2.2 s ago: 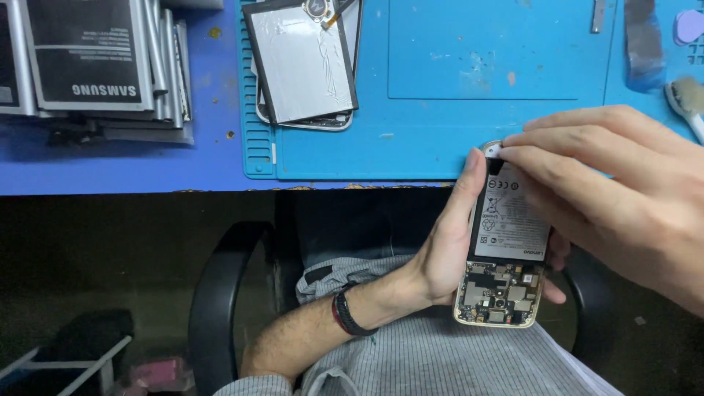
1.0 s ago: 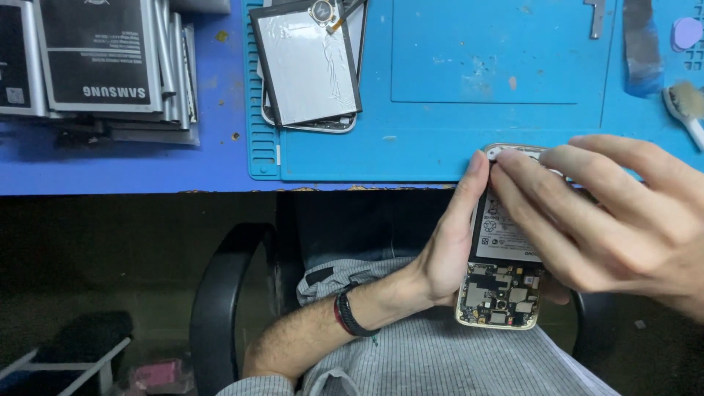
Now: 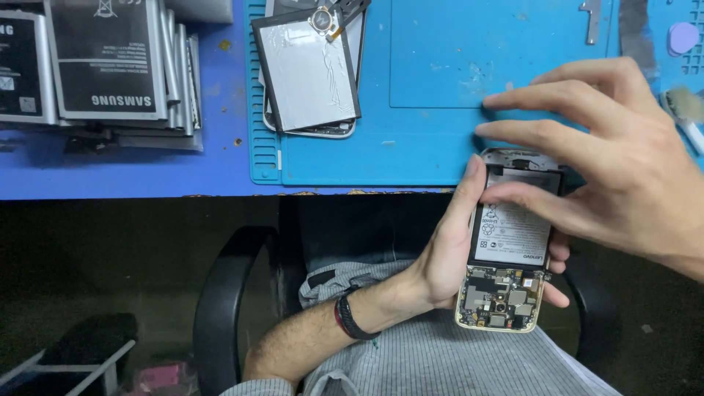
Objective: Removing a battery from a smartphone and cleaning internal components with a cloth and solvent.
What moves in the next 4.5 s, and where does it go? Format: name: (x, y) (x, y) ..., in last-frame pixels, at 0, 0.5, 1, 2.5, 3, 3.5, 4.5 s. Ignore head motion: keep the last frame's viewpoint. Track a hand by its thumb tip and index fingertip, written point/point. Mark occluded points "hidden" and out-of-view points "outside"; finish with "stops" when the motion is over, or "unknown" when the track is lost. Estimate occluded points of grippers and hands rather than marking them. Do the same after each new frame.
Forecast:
opened smartphone with Lenovo battery: (510, 240) (510, 242) (512, 244) (510, 244) (509, 238) (494, 237) (506, 172)
small black tape tab: (495, 169) (490, 168) (489, 171) hidden hidden (643, 143) (643, 143)
left hand: (476, 156)/(569, 224) (469, 156)/(566, 232) (471, 159)/(567, 234) (466, 170)/(579, 225) (458, 165)/(577, 220) (464, 169)/(571, 218) (549, 222)/(483, 114)
right hand: (486, 204)/(484, 131) (516, 198)/(496, 158) (521, 193)/(501, 161) unknown

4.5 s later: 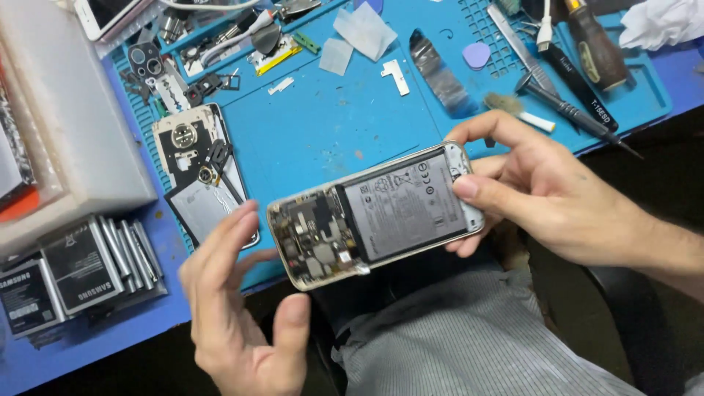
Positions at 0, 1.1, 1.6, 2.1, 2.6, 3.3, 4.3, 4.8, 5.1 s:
opened smartphone with Lenovo battery: (376, 217) (353, 195) (344, 193) stops
thin black plastic sheet: hidden outside outside (556, 60) (452, 176) (407, 308) (389, 319) (362, 324) (297, 331)
beige cleaning cloth: hidden hidden hidden hidden outside outside outside (403, 277) outside
left hand: (305, 289)/(266, 222) (417, 214)/(345, 166) (410, 207)/(343, 163) (403, 204)/(338, 162) (380, 247)/(318, 171) (380, 329)/(377, 318) (374, 292)/(375, 288) (338, 336)/(365, 333) outside/(316, 322)
right hand: (457, 185)/(445, 160) (612, 17)/outside (632, 20)/outside unknown

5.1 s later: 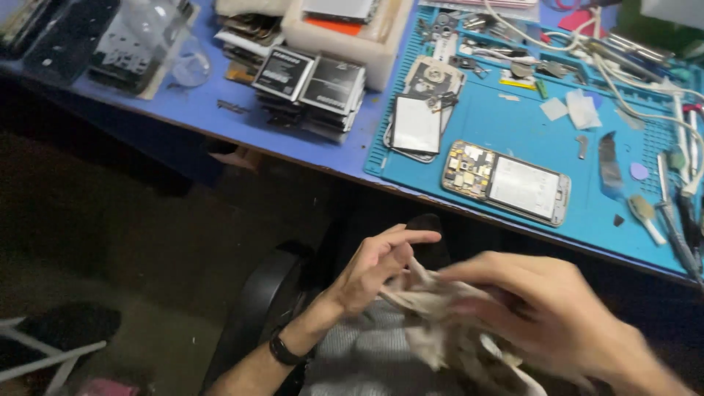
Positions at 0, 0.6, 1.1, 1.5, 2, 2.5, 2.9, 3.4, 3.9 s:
thin black plastic sheet: (424, 236) hidden hidden hidden (346, 263) (212, 99) (225, 98) stops
beige cleaning cloth: (451, 324) (318, 284) (310, 272) (368, 254) (471, 328) (450, 331) (450, 281) (451, 270) (426, 278)
clear spray bottle: (165, 38) (165, 38) (240, 88) (437, 263) (527, 343) (489, 338) (503, 324) (478, 343) (475, 301)
left hand: (412, 252)/(440, 242) (366, 290)/(329, 299) (340, 259)/(351, 252) (380, 257)/(378, 281) (349, 243)/(352, 229) (202, 81)/(176, 49) (361, 260)/(363, 227) (420, 271)/(428, 277) (376, 257)/(375, 278)
right hand: (472, 312)/(450, 282) (147, 69)/outside (105, 1)/(115, 21) (408, 265)/(413, 235) (489, 350)/(485, 333) (463, 342)/(455, 326) (462, 316)/(458, 303) (466, 332)/(453, 312) (453, 295)/(453, 284)

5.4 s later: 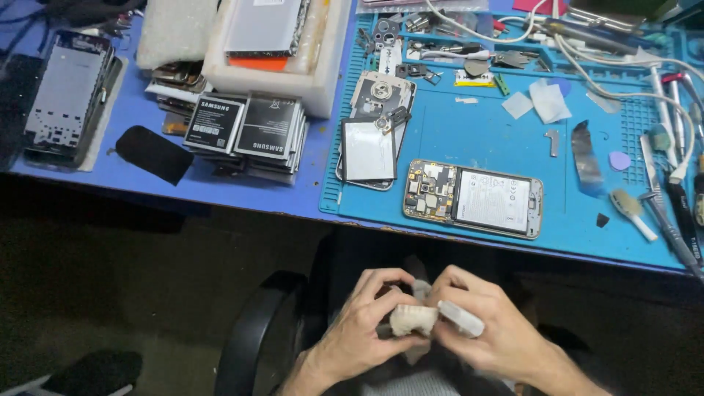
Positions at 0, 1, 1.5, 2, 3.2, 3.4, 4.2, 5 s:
beige cleaning cloth: (412, 321) (363, 301) (320, 282) (328, 292) (327, 287) (326, 287) (329, 286) (315, 291)
clear spray bottle: (458, 324) (475, 341) (383, 319) (388, 323) (380, 312) (384, 315) (384, 315) (338, 265)
left hand: (428, 344)/(418, 305) (345, 267)/(357, 263) (309, 283)/(317, 318) (319, 291)/(315, 327) (318, 285)/(317, 321) (316, 285)/(316, 321) (318, 284)/(318, 319) (308, 280)/(289, 311)
right hand: (430, 323)/(429, 320) (478, 311)/(455, 302) (395, 331)/(365, 299) (393, 327)/(367, 300) (385, 320)/(362, 292) (388, 323)/(367, 297) (389, 322)/(365, 295) (339, 244)/(324, 240)

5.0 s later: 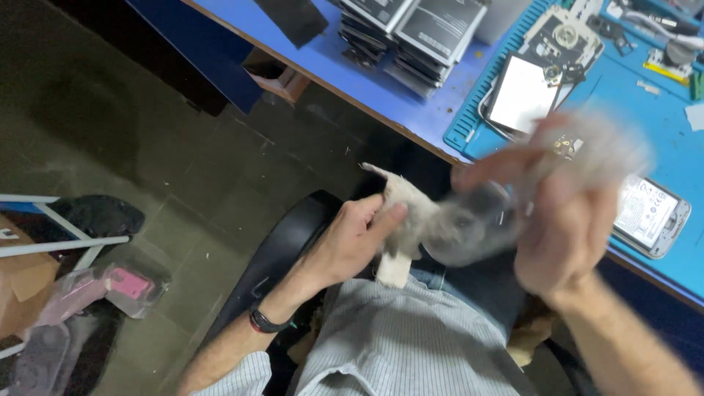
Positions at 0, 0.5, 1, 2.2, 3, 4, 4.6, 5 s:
thin black plastic sheet: (293, 15) (293, 15) (293, 15) (300, 27) (279, 30) (433, 234) (443, 238) (442, 233)
beige cleaning cloth: (405, 223) (379, 231) (360, 205) (437, 288) (437, 283) (469, 271) (463, 263) (450, 265)
clear spray bottle: (512, 204) (366, 42) outside outside outside hidden hidden hidden
left hand: (403, 210)/(369, 232) (383, 229)/(340, 246) (365, 204)/(322, 219) (314, 67)/(325, 13) (306, 63)/(303, 10) (452, 221)/(446, 205) (459, 215)/(463, 215) (468, 218)/(470, 214)

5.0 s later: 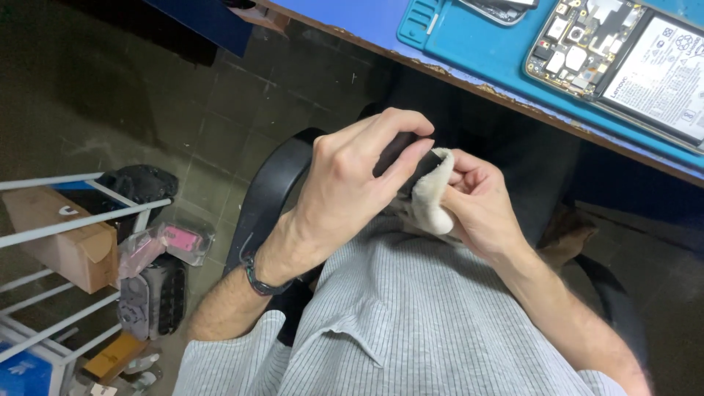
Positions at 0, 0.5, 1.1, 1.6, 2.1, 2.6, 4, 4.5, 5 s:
thin black plastic sheet: (405, 161) (411, 152) (415, 160) (402, 176) (411, 183) (426, 182) (432, 178) (433, 181) (437, 173)
beige cleaning cloth: (431, 196) (439, 191) (462, 184) (445, 181) (456, 178) (468, 178) (471, 195) (475, 181) (482, 180)
left hand: (426, 139)/(424, 133) (428, 132)/(425, 116) (437, 161)/(435, 123) (415, 167)/(401, 167) (422, 185)/(414, 181) (426, 172)/(429, 190) (433, 164)/(436, 184) (438, 161)/(440, 176) (433, 156)/(439, 171)
right hand: (420, 184)/(420, 169) (436, 175)/(435, 160) (461, 143)/(456, 156) (445, 151)/(455, 151) (448, 152)/(449, 167) (456, 161)/(456, 160) (462, 176)/(466, 162) (458, 157)/(464, 163) (474, 152)/(470, 164)

